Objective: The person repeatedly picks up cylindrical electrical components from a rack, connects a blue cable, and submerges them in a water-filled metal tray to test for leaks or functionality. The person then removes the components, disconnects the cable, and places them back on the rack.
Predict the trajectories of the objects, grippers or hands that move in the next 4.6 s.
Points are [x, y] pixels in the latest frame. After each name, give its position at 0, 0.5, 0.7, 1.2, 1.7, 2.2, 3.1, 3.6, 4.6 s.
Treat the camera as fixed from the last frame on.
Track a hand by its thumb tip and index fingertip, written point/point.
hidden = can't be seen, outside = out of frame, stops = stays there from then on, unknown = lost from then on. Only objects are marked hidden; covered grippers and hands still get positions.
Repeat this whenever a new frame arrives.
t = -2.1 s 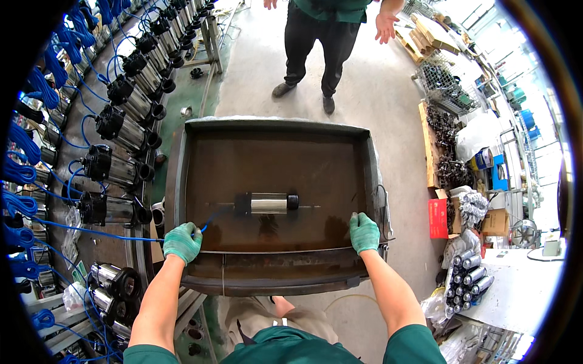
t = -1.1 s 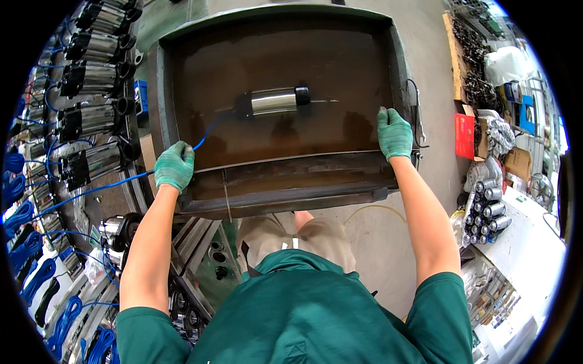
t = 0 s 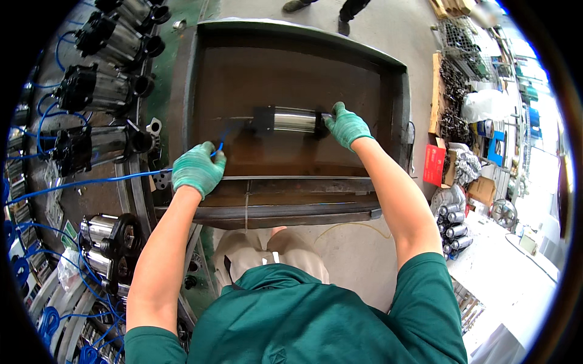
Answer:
steel submersible pump with blue cable: [291, 120] [290, 122] [296, 131] [312, 208] [288, 206] [280, 205] [281, 203] [288, 214] [285, 215]
metal plug rod: [239, 118] [245, 118] [242, 120] [214, 190] [216, 203] [213, 196] [220, 196] [226, 206] [221, 209]
left hand: [219, 152]/[211, 150] [212, 145]/[207, 133] [174, 136]/[169, 126] [98, 213]/[91, 201] [132, 233]/[127, 226] [202, 222]/[193, 199] [208, 195]/[205, 192] [203, 216]/[209, 204] [209, 217]/[207, 199]
right hand: [329, 119]/[338, 114] [327, 113]/[339, 104] [345, 116]/[358, 96] [370, 183]/[367, 173] [318, 212]/[322, 200] [315, 211]/[320, 186] [318, 200]/[317, 185] [326, 202]/[325, 187] [330, 200]/[327, 181]

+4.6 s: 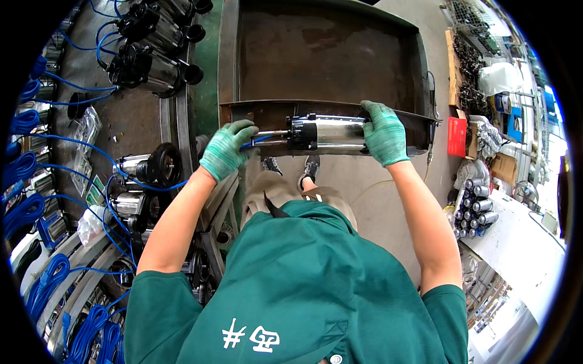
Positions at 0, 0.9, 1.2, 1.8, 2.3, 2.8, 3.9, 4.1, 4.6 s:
metal plug rod: [269, 133] [268, 134] [269, 134] [252, 123] [240, 115] stops
metal air inlet fitting: hidden hidden hidden hidden [390, 141] [366, 136] [369, 137] [362, 134] [375, 135]
left hand: [256, 143]/[255, 124] [252, 125]/[255, 130] [249, 132]/[250, 135] [231, 117]/[237, 130] [263, 137]/[257, 124] [298, 154]/[283, 125] stops
right hand: [371, 122]/[366, 103] [370, 123]/[366, 104] [371, 123]/[366, 104] [371, 123]/[368, 105] [394, 104]/[392, 95] [376, 144]/[379, 139] [381, 139]/[369, 126] [378, 141]/[374, 139] [388, 124]/[374, 129]

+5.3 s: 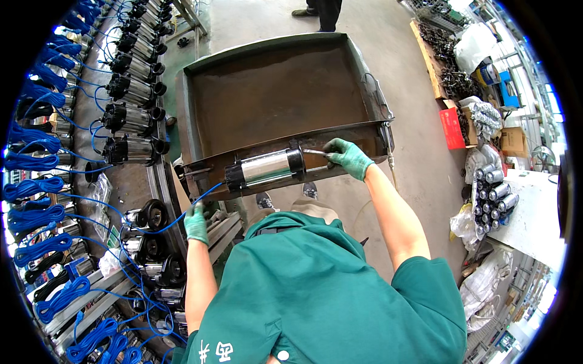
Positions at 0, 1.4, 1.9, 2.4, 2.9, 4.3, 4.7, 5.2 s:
steel submersible pump with blue cable: [266, 168] [274, 166] [316, 157] [311, 156] [256, 168] [286, 156] [188, 184] [126, 196]
left hand: [201, 201]/[201, 201] [104, 229]/[115, 215] [133, 192]/[149, 175] [136, 187]/[155, 186] [137, 196]/[154, 194] [122, 205]/[141, 202] [80, 225]/[92, 216] [76, 214]/[81, 206]
right hand: [328, 156]/[324, 149] [334, 143]/[337, 137] [347, 153]/[347, 139] [343, 143]/[351, 139] [299, 150]/[308, 141] [341, 146]/[337, 137] [255, 154]/[249, 147] [141, 176]/[148, 171]

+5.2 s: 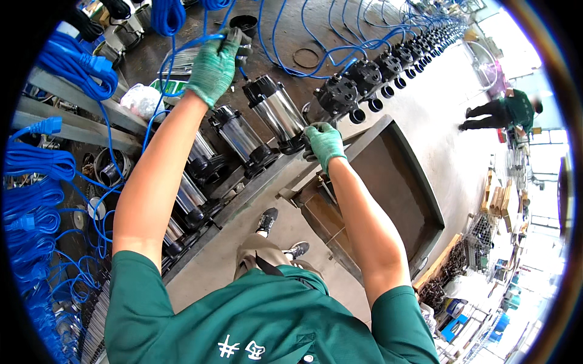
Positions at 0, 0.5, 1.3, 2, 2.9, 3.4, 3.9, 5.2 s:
metal water tank cart: [378, 200] [378, 200] [375, 205] [372, 207] [396, 182] [406, 165] [412, 161] [413, 158]
left hand: [238, 37]/[245, 42] [213, 90]/[216, 92] [361, 189]/[358, 182] [358, 183]/[342, 182] [389, 147]/[374, 145] [403, 132]/[392, 128] [403, 132]/[394, 128] [339, 73]/[327, 83]
right hand: [306, 128]/[307, 129] [321, 155]/[322, 150] [372, 278]/[371, 275] [405, 259]/[402, 259] [430, 223]/[425, 229] [443, 205]/[438, 210] [442, 204]/[437, 211] [423, 205]/[418, 207]

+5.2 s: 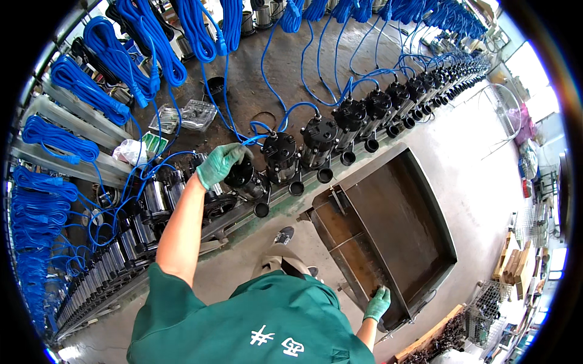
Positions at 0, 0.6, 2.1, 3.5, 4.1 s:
steel submersible pump with blue cable: [244, 178] [319, 262] [362, 260] [358, 259] [358, 260]
left hand: [245, 151]/[244, 159] [304, 245]/[303, 261] [192, 147]/[200, 148] [320, 167]/[326, 158] [312, 231]/[318, 222]
right hand: [383, 287]/[378, 288] [338, 271]/[344, 254] [385, 280]/[387, 277] [384, 279]/[387, 275] [386, 304]/[390, 306]

